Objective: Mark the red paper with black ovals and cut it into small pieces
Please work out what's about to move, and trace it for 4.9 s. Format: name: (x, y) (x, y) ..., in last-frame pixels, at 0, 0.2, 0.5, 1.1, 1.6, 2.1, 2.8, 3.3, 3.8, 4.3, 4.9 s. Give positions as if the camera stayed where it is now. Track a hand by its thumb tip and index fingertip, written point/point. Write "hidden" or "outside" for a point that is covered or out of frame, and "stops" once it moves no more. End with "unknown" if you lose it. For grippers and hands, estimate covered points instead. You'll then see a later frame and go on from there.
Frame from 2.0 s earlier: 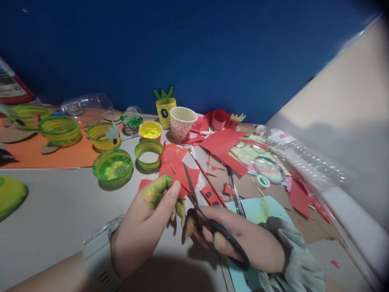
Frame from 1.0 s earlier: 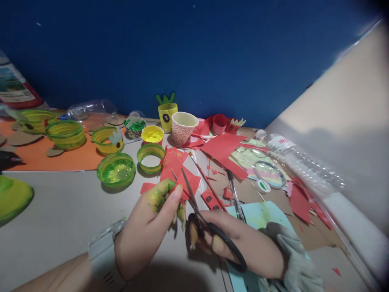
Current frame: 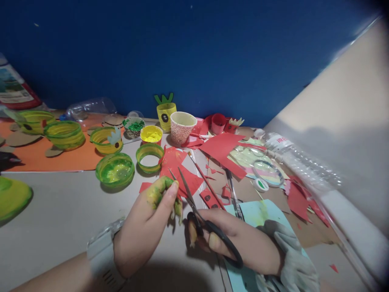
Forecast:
right hand: (203, 240)/(202, 244) (201, 235)/(200, 243) (203, 239)/(199, 246) (202, 243)/(198, 248) (199, 241)/(197, 247) (202, 242)/(200, 248) (204, 238)/(203, 245) (202, 237)/(202, 244) (195, 236)/(199, 246) stops

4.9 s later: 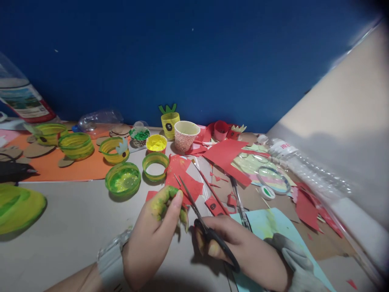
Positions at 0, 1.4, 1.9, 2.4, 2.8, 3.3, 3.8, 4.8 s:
black-handled scissors: (200, 218) (200, 218) (200, 218) (200, 218) (201, 221) (204, 219) (234, 190) (205, 223)
small piece of red paper: (188, 188) (187, 187) (186, 186) (188, 186) (181, 182) (185, 192) (203, 215) (187, 188)
left hand: (180, 192)/(180, 215) (181, 192)/(181, 214) (181, 192)/(180, 212) (181, 193)/(181, 213) (170, 188)/(177, 197) (176, 192)/(180, 215) (194, 205)/(192, 231) (182, 196)/(185, 216)
right hand: (200, 248)/(207, 252) (200, 245)/(209, 251) (202, 245)/(210, 252) (183, 244)/(190, 246) (203, 247)/(198, 253) (219, 247)/(202, 255) (205, 207)/(213, 217) (217, 239)/(197, 258)

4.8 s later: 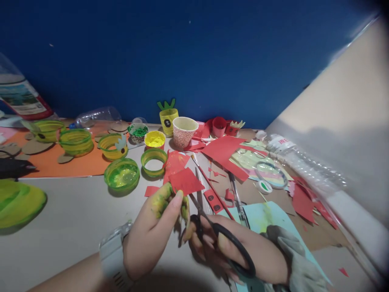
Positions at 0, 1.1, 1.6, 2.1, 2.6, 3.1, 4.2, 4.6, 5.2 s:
black-handled scissors: (202, 215) hidden hidden hidden hidden (196, 209) stops
small piece of red paper: (185, 182) (181, 172) (183, 173) (183, 174) (175, 172) (179, 174) (185, 180) stops
left hand: (180, 190)/(183, 209) (170, 181)/(179, 199) (170, 180)/(176, 198) (171, 181)/(180, 200) (165, 180)/(174, 194) (174, 188)/(184, 190) (179, 189)/(178, 206) (179, 187)/(176, 207) (175, 185)/(175, 202)

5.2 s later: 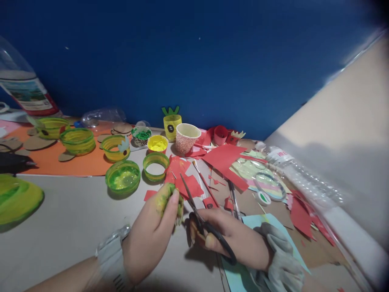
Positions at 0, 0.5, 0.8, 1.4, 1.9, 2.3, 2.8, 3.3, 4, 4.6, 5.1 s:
right hand: (202, 241)/(198, 240) (200, 238)/(201, 239) (199, 237)/(202, 239) (198, 234)/(201, 237) (195, 235)/(203, 236) (195, 233)/(202, 235) (194, 233)/(204, 236) (194, 234)/(203, 236) (194, 232)/(202, 236) (193, 229)/(200, 236) (194, 232)/(201, 237)

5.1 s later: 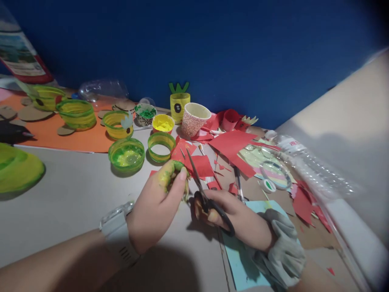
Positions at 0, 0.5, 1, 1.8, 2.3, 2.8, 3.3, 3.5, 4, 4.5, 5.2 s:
left hand: (184, 169)/(183, 185) (184, 169)/(183, 187) (187, 171)/(187, 185) (189, 172)/(188, 185) (188, 171)/(187, 186) (189, 173)/(187, 186) (187, 171)/(185, 187) (188, 172)/(186, 187) stops
right hand: (203, 212)/(205, 217) (204, 211)/(212, 214) (202, 214)/(206, 218) (202, 210)/(203, 217) (202, 211)/(203, 217) (204, 211)/(206, 216) (204, 213)/(204, 218) (206, 215)/(205, 218) (210, 214)/(202, 219) stops

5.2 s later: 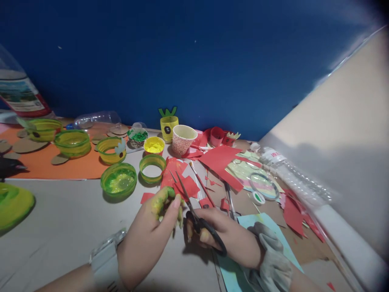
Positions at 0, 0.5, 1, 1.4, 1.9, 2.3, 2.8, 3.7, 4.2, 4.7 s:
black-handled scissors: (194, 214) (193, 213) (194, 213) (194, 213) (194, 213) (194, 213) (194, 213) (193, 214) (193, 216) (217, 197)
small piece of red paper: (187, 187) (186, 187) (186, 187) (186, 186) (185, 185) (185, 185) (185, 185) (182, 187) (178, 184) (180, 184)
left hand: (180, 194)/(175, 211) (180, 194)/(178, 209) (179, 195)/(177, 210) (179, 195)/(180, 208) (179, 195)/(179, 210) (178, 195)/(177, 212) (178, 195)/(177, 210) (178, 194)/(175, 211) (171, 190)/(172, 208) (178, 193)/(176, 209)
right hand: (196, 236)/(193, 241) (196, 234)/(193, 242) (196, 232)/(195, 240) (196, 233)/(196, 239) (194, 232)/(197, 239) (195, 232)/(196, 240) (195, 232)/(199, 239) (191, 235)/(198, 241) (189, 240)/(197, 242) (191, 207)/(192, 204)

